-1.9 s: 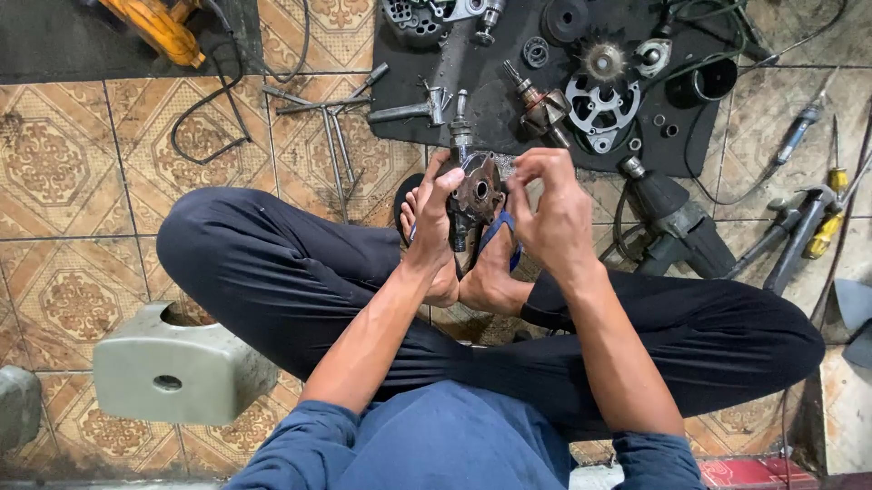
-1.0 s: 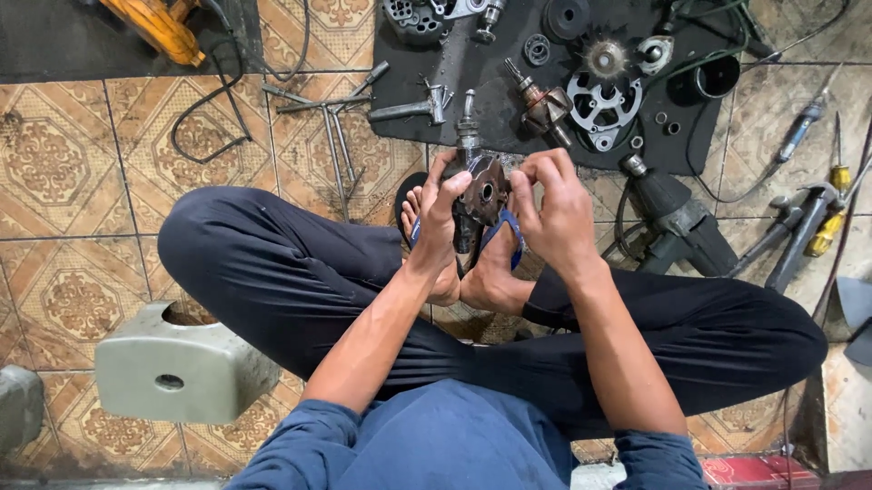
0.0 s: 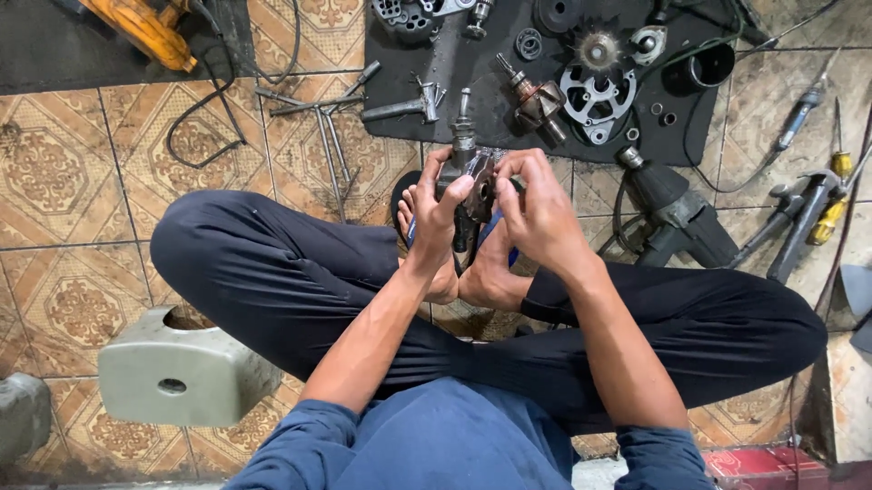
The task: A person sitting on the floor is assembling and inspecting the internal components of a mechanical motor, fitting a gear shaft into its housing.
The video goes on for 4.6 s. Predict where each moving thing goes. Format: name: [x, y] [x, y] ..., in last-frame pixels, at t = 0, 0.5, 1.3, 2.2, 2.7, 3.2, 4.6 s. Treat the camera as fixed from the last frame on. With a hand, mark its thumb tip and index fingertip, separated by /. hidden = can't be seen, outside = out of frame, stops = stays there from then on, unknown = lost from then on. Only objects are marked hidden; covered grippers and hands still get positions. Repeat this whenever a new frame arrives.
left hand: [466, 180]/[459, 151] [486, 192]/[470, 155] [443, 173]/[448, 151] [444, 169]/[447, 144] [431, 163]/[448, 135] [432, 180]/[446, 150] [439, 173]/[452, 151]
right hand: [502, 185]/[503, 187] [498, 197]/[503, 195] [486, 201]/[486, 195] [492, 195]/[493, 191] [532, 167]/[541, 171] [496, 192]/[496, 178] [494, 184]/[498, 187]

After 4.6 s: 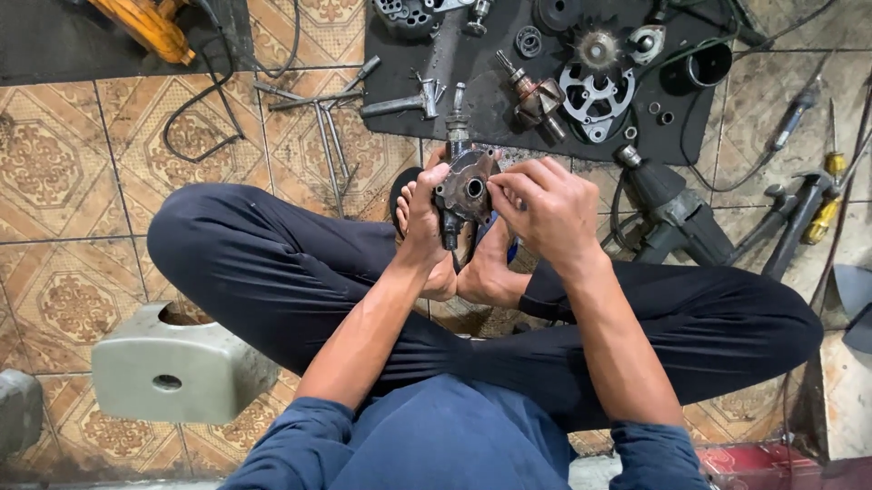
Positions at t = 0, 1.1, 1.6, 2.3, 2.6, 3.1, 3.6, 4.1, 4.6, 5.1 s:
left hand: [439, 169]/[451, 147] [433, 170]/[443, 147] [447, 170]/[459, 150] [456, 170]/[468, 152] [457, 167]/[468, 150] [453, 168]/[466, 151] [453, 165]/[466, 148] [453, 169]/[466, 153] [446, 165]/[457, 150] [448, 162]/[457, 146]
right hand: [494, 180]/[498, 183] [525, 179]/[517, 155] [497, 180]/[498, 180] [502, 174]/[500, 175] [499, 182]/[498, 180] [496, 182]/[495, 181] [496, 181]/[496, 181] [499, 184]/[499, 183] [500, 182]/[493, 182] [493, 184]/[492, 183]

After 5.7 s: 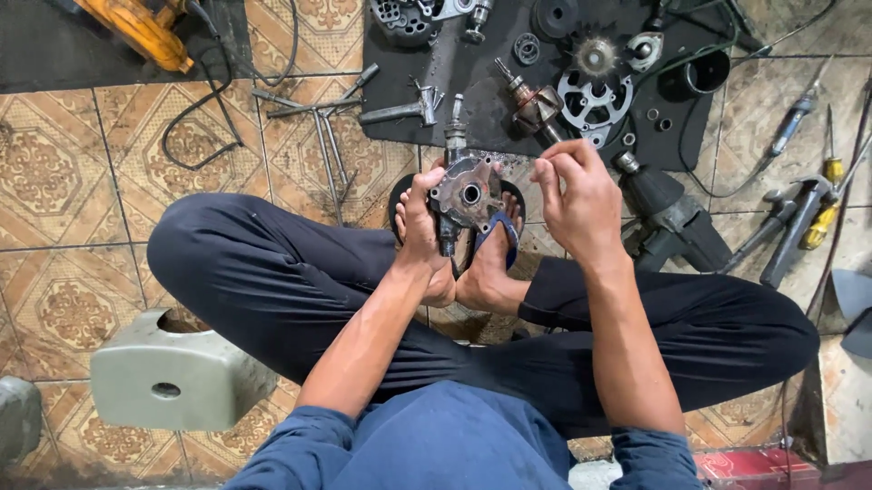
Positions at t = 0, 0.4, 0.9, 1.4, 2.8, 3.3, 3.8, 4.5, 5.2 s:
round metal pump housing with fittings: [466, 193] [468, 201] [466, 201] [467, 203] [477, 206] stops
left hand: [436, 172]/[450, 155] [438, 181]/[457, 160] [434, 184]/[450, 156] [433, 187]/[466, 160] [454, 183]/[471, 165] [458, 190]/[478, 170] [465, 189]/[484, 168] [454, 184]/[472, 163] [458, 185]/[475, 166]
right hand: [539, 164]/[539, 181] [511, 181]/[516, 175] [497, 192]/[485, 190] [497, 201]/[485, 199] [490, 195]/[515, 189] [501, 195]/[520, 171] [503, 191]/[515, 167] [511, 184]/[525, 128] [497, 200]/[510, 142]

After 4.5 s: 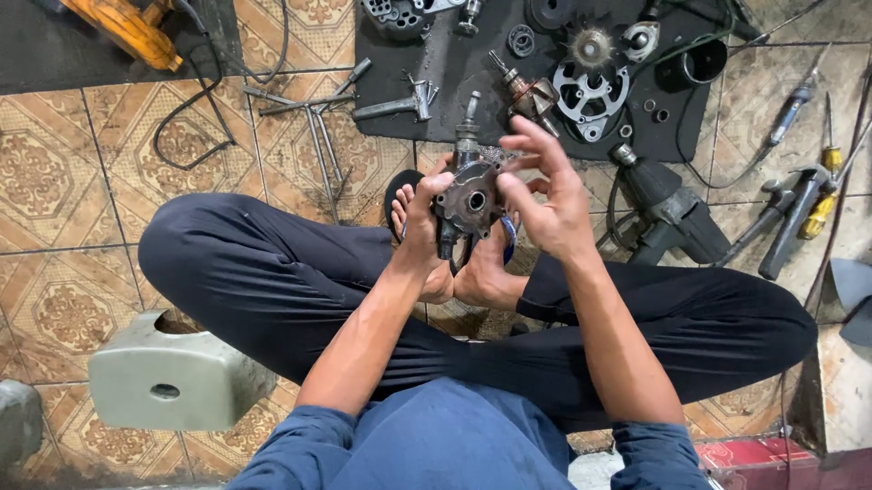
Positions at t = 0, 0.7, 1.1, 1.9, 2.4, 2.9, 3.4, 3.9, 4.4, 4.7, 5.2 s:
round metal pump housing with fittings: [470, 199] [473, 201] [474, 204] [476, 202] [475, 201] [467, 197] [460, 190] stops
left hand: [446, 178]/[464, 157] [450, 179]/[467, 160] [454, 184]/[472, 163] [456, 179]/[476, 157] [455, 179]/[474, 160] [438, 176]/[460, 153] [428, 170]/[435, 138] [421, 172]/[437, 148] [431, 164]/[442, 140] [426, 175]/[434, 149] [428, 167]/[435, 141]
right hand: [504, 178]/[517, 121] [490, 194]/[502, 135] [496, 200]/[502, 142] [532, 164]/[525, 168] [495, 187]/[510, 150] [529, 173]/[520, 140] [485, 190]/[480, 187] [483, 195]/[478, 189] [479, 197]/[478, 193] [481, 196]/[476, 191] [481, 193]/[473, 185]

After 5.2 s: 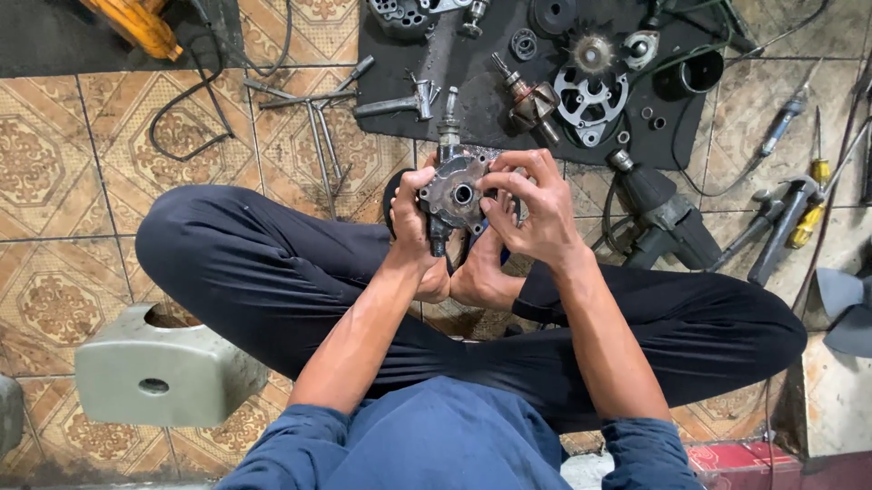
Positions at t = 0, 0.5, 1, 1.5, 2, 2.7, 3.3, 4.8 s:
left hand: [433, 166]/[441, 141] [435, 171]/[451, 148] [441, 172]/[454, 154] [439, 171]/[451, 158] [441, 173]/[452, 159] [438, 168]/[448, 157] [426, 169]/[431, 155] [439, 145]/[450, 166]

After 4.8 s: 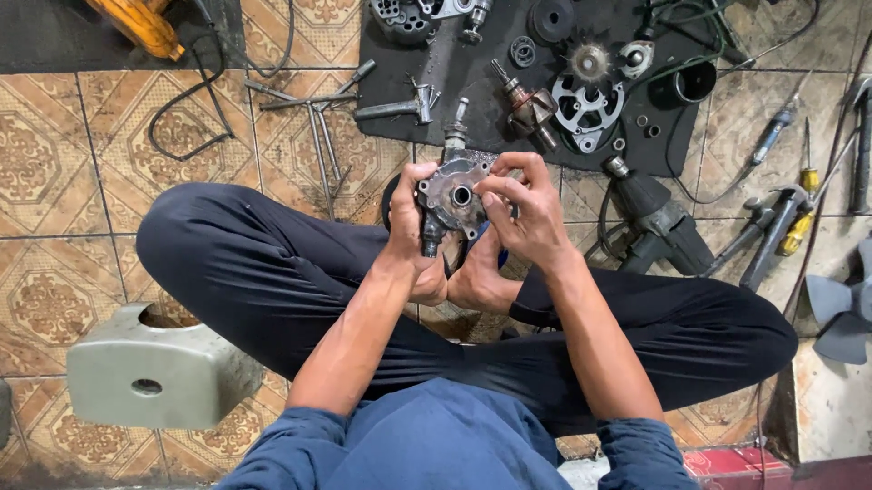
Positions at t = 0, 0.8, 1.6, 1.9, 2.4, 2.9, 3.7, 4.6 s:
left hand: [440, 149]/[451, 169] [422, 172]/[436, 177] [428, 167]/[439, 175] [442, 154]/[460, 169] [421, 176]/[425, 164] [437, 157]/[428, 161] [451, 176]/[459, 157] [459, 185]/[464, 162]
right hand: [486, 189]/[476, 188] [489, 196]/[475, 197] [484, 196]/[474, 196] [493, 191]/[483, 191] [476, 191]/[476, 187] [515, 175]/[506, 183] [485, 195]/[492, 178] [489, 202]/[499, 179]

